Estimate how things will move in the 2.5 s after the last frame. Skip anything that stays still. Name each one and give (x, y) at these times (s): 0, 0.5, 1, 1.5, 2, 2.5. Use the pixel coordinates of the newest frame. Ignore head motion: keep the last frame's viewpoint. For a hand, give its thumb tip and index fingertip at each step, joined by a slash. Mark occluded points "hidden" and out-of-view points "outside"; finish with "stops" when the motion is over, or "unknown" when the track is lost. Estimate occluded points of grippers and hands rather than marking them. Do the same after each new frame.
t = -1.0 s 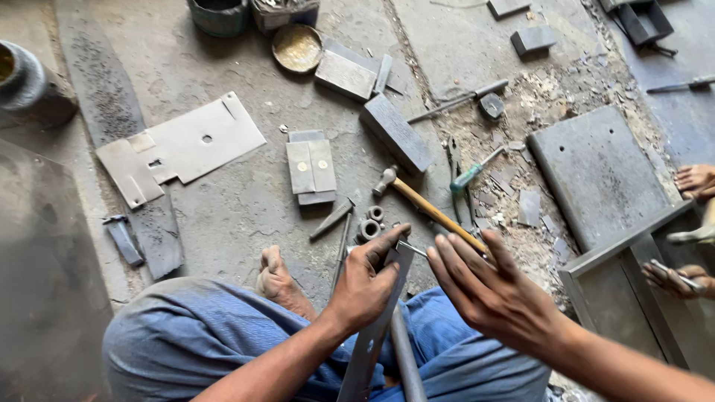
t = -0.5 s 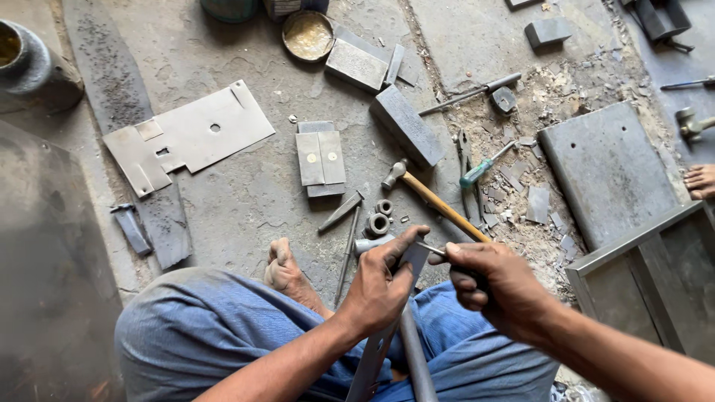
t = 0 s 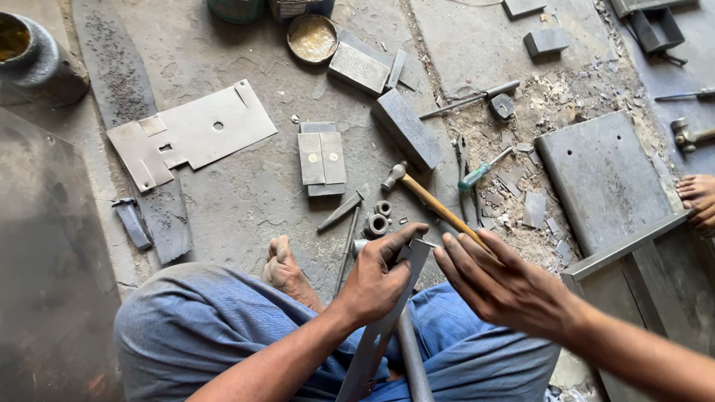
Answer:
left hand: (408, 263)/(426, 230) (410, 264)/(425, 229) (400, 259)/(413, 225) (399, 257)/(411, 219) (403, 259)/(405, 211) (404, 255)/(398, 205)
right hand: (465, 280)/(443, 248) (463, 274)/(449, 258) (458, 266)/(427, 237) (460, 251)/(446, 238) (453, 267)/(433, 234) (464, 257)/(472, 212)

